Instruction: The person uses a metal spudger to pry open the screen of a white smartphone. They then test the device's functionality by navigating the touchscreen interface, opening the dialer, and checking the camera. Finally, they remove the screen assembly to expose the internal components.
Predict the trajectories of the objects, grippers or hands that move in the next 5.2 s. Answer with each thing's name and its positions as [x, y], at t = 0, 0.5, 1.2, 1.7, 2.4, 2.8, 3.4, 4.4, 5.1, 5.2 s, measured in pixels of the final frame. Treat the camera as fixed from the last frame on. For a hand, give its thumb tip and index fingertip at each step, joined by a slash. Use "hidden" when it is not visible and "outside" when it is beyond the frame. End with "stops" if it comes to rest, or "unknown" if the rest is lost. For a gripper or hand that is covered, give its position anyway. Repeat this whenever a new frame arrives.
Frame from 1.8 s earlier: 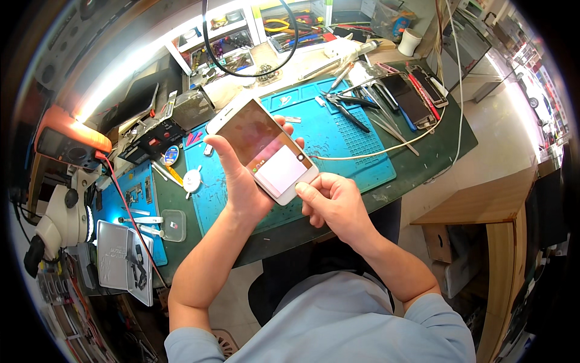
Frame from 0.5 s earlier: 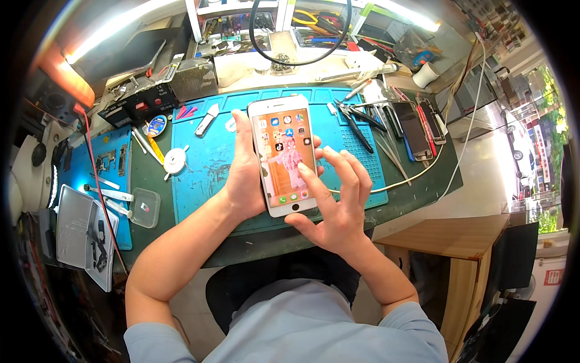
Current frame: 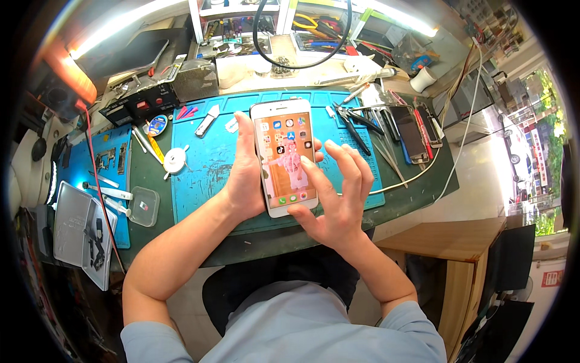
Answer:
right hand: [285, 207]/[306, 160] [280, 214]/[300, 168] [287, 203]/[304, 165] [284, 208]/[298, 169] [280, 211]/[293, 171] [278, 213]/[291, 172] [291, 190]/[311, 149] [295, 196]/[312, 156] [286, 200]/[299, 156] [291, 191]/[305, 149]

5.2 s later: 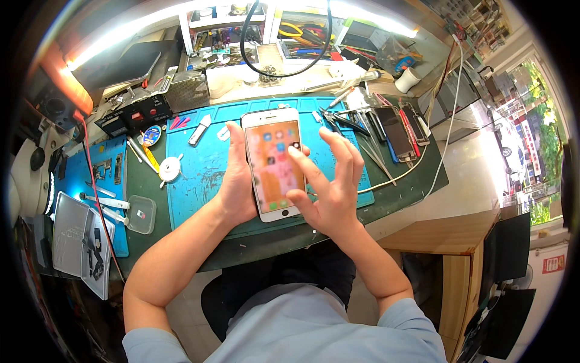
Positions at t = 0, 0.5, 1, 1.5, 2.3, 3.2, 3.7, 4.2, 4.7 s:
right hand: [282, 193]/[294, 152] [284, 189]/[301, 147] [281, 189]/[298, 148] [277, 208]/[288, 163] [282, 194]/[298, 153] [271, 228]/[281, 185] [285, 215]/[300, 176] [284, 210]/[299, 170] [275, 217]/[287, 173]

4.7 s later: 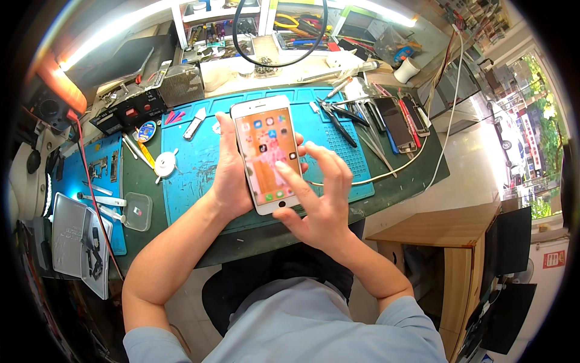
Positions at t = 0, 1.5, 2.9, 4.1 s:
right hand: [272, 211]/[285, 165] [273, 164]/[293, 117] [280, 214]/[295, 167] [274, 241]/[281, 195]

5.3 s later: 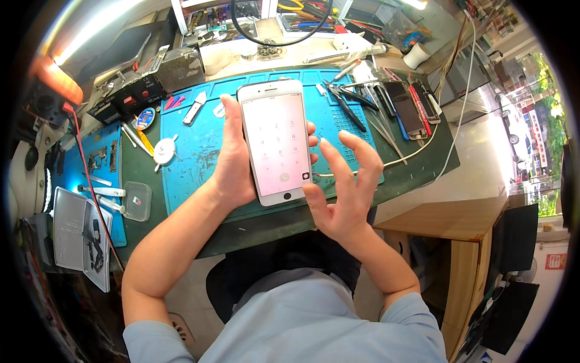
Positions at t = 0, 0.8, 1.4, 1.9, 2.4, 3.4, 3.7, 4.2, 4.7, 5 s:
right hand: [302, 181]/[320, 144] [288, 193]/[302, 151] [286, 190]/[304, 140] [287, 189]/[306, 136] [282, 194]/[294, 146] [287, 206]/[297, 165] [277, 218]/[284, 173] [262, 210]/[269, 157] [262, 188]/[276, 135] [278, 179]/[298, 129]

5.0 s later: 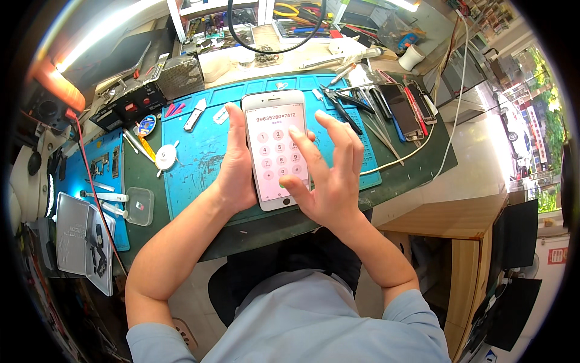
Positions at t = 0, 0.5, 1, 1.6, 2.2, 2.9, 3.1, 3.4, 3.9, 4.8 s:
right hand: [277, 182]/[295, 133] [303, 194]/[307, 162] [296, 210]/[298, 176] [294, 213]/[298, 176] [295, 212]/[298, 177] [297, 213]/[299, 179] [297, 211]/[299, 179] [310, 206]/[312, 178] [313, 204]/[313, 182] [319, 191]/[319, 177]

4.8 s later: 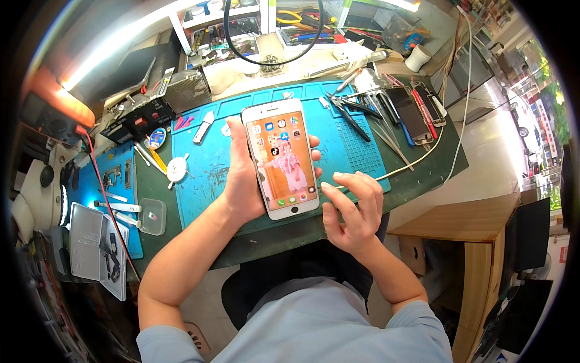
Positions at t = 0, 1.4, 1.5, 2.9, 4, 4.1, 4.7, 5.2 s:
left hand: [220, 118]/[301, 121] [236, 114]/[295, 112] [236, 114]/[294, 111] [217, 126]/[286, 122] [214, 117]/[291, 115] stops
right hand: [327, 200]/[326, 187] [327, 197]/[327, 182] [327, 197]/[327, 182] [271, 210]/[301, 138] [268, 219]/[311, 158] [268, 220]/[307, 161] [296, 217]/[315, 176] [299, 226]/[308, 189]

